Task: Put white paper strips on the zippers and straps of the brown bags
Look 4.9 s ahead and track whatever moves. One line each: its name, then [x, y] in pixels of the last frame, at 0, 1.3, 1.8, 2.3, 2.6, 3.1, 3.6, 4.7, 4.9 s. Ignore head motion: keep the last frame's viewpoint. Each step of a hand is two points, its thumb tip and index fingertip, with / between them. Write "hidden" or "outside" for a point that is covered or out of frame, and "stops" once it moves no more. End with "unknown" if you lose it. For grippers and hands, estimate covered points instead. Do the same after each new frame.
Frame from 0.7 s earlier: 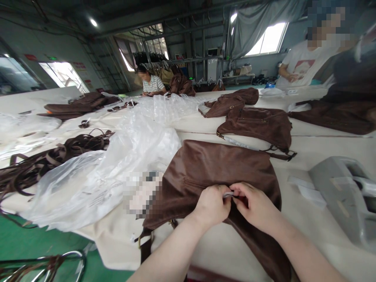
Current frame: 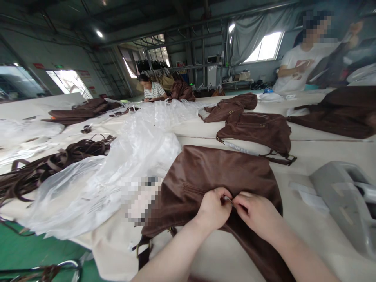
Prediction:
brown leather shoulder bag: [219, 179] [212, 185] [212, 185] [215, 181] stops
small white paper zipper wrap: [228, 199] [229, 206] [231, 207] [230, 206] [230, 207] [229, 208] [233, 209] [235, 206] [235, 206]
left hand: [226, 204]/[233, 202] [229, 210]/[231, 209] [230, 210]/[232, 210] [225, 211]/[231, 208] [224, 212]/[229, 201] [225, 209]/[231, 205] [228, 209]/[236, 213] [230, 211]/[240, 209] [230, 215]/[240, 215]
right hand: [239, 203]/[236, 210] outside outside outside/[366, 247] [245, 206]/[243, 209] [231, 212]/[231, 216] [229, 213]/[230, 220] [237, 211]/[241, 216] [242, 207]/[239, 215]

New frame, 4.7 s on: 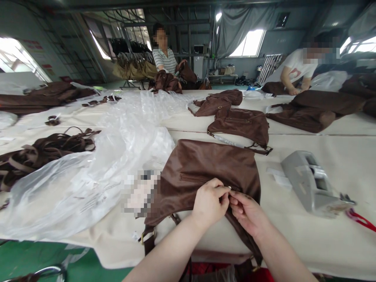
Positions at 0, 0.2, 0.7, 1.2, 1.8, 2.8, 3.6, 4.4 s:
small white paper zipper wrap: [229, 190] [229, 190] [225, 198] [223, 197] [227, 191] [226, 187] hidden hidden
left hand: [226, 193]/[232, 191] [226, 197]/[233, 196] [217, 184]/[222, 184] [223, 191]/[221, 184] [222, 185]/[223, 185] [226, 187]/[225, 182] [211, 159]/[214, 162] [215, 162]/[216, 167]
right hand: [231, 193]/[233, 197] [235, 189]/[232, 196] [226, 200]/[225, 205] [228, 198]/[228, 205] [233, 192]/[231, 195] [231, 188]/[231, 187] [221, 188]/[220, 186] [228, 186]/[223, 190]

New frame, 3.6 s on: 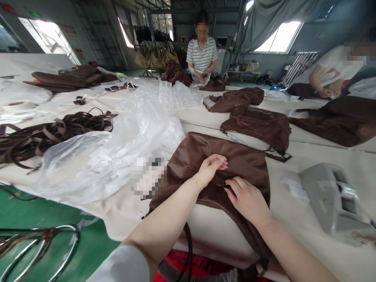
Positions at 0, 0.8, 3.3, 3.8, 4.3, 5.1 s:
brown leather shoulder bag: [220, 166] [224, 166] hidden hidden [241, 154] [248, 155]
long white paper strip: hidden hidden hidden hidden [199, 156] [200, 141]

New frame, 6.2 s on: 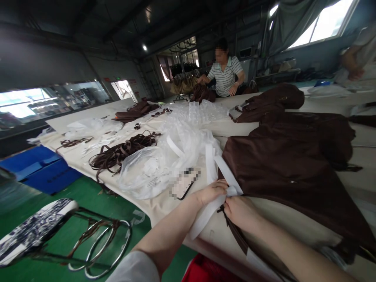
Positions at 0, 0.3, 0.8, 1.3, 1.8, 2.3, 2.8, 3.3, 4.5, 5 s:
long white paper strip: [209, 211] [217, 206] [189, 202] [197, 241] [200, 245] [203, 249] [209, 249] [218, 257] [205, 259] [206, 247]
long white paper strip: [228, 174] [228, 176] [193, 163] [194, 181] stops
left hand: [228, 195]/[227, 200] [222, 181]/[226, 180] [198, 181]/[197, 184] [214, 218]/[207, 221] [211, 226]/[209, 230] [213, 222]/[210, 227] [221, 221]/[219, 225] [229, 229]/[218, 245] [225, 218]/[216, 233] [229, 210]/[224, 221]
right hand: [226, 203]/[228, 210] [230, 204]/[234, 214] [235, 225]/[234, 224] [243, 189]/[241, 186] [247, 184]/[246, 182] [243, 190]/[238, 189] [231, 209]/[226, 208] [234, 205]/[234, 212] [242, 209]/[226, 196] [245, 201]/[239, 200]

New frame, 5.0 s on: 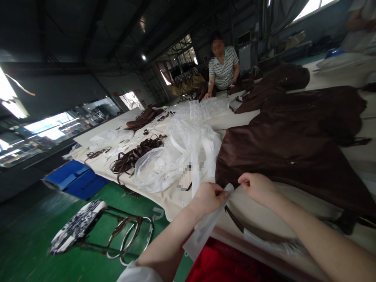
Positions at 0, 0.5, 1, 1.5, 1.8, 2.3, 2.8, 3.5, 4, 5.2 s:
brown leather shoulder bag: [271, 155] [271, 155] [272, 154] [272, 153] [272, 153] [273, 153] [272, 152] [270, 154] [269, 153] [253, 150]
long white paper strip: [207, 224] [209, 220] [205, 222] [208, 219] [212, 217] [219, 220] [218, 215] [230, 183] [210, 217] [214, 206]
left hand: [226, 193]/[223, 203] [226, 192]/[223, 202] [224, 196]/[220, 204] [225, 188]/[223, 200] [226, 184]/[226, 192] [232, 187]/[229, 195] [229, 181]/[232, 191] [231, 195]/[231, 183] [227, 185]/[229, 191] [229, 186]/[230, 194]
right hand: [243, 185]/[238, 185] [237, 183]/[235, 188] [234, 183]/[236, 188] [234, 182]/[235, 187] [235, 179]/[234, 185] [235, 181]/[235, 188] [229, 180]/[230, 187] [229, 181]/[232, 191] [230, 177]/[235, 188] outside

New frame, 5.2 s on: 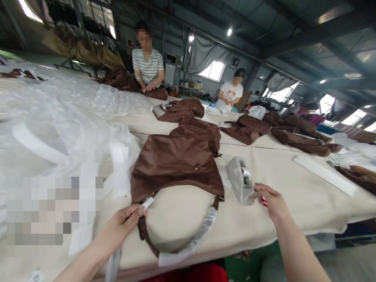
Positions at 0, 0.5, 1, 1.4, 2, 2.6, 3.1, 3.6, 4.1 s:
brown leather shoulder bag: [175, 162] [177, 163] [178, 164] [175, 165] [177, 168] [179, 167] [178, 168] stops
long white paper strip: [120, 247] [117, 252] [113, 263] [109, 269] outside [151, 213] [151, 217] outside [117, 193]
left hand: [147, 208]/[145, 217] [148, 207]/[147, 216] [143, 209]/[146, 220] [140, 214]/[145, 222] [148, 221]/[147, 235] [141, 235]/[147, 216] [142, 225]/[145, 227] [152, 233]/[151, 243] [123, 209]/[123, 212]
right hand: [257, 188]/[255, 188] [257, 202]/[256, 204] [218, 198]/[218, 200] [140, 210]/[144, 219] [141, 223]/[148, 230] [161, 201]/[157, 226] [149, 222]/[153, 233] [149, 220]/[150, 237] [152, 223]/[156, 233]

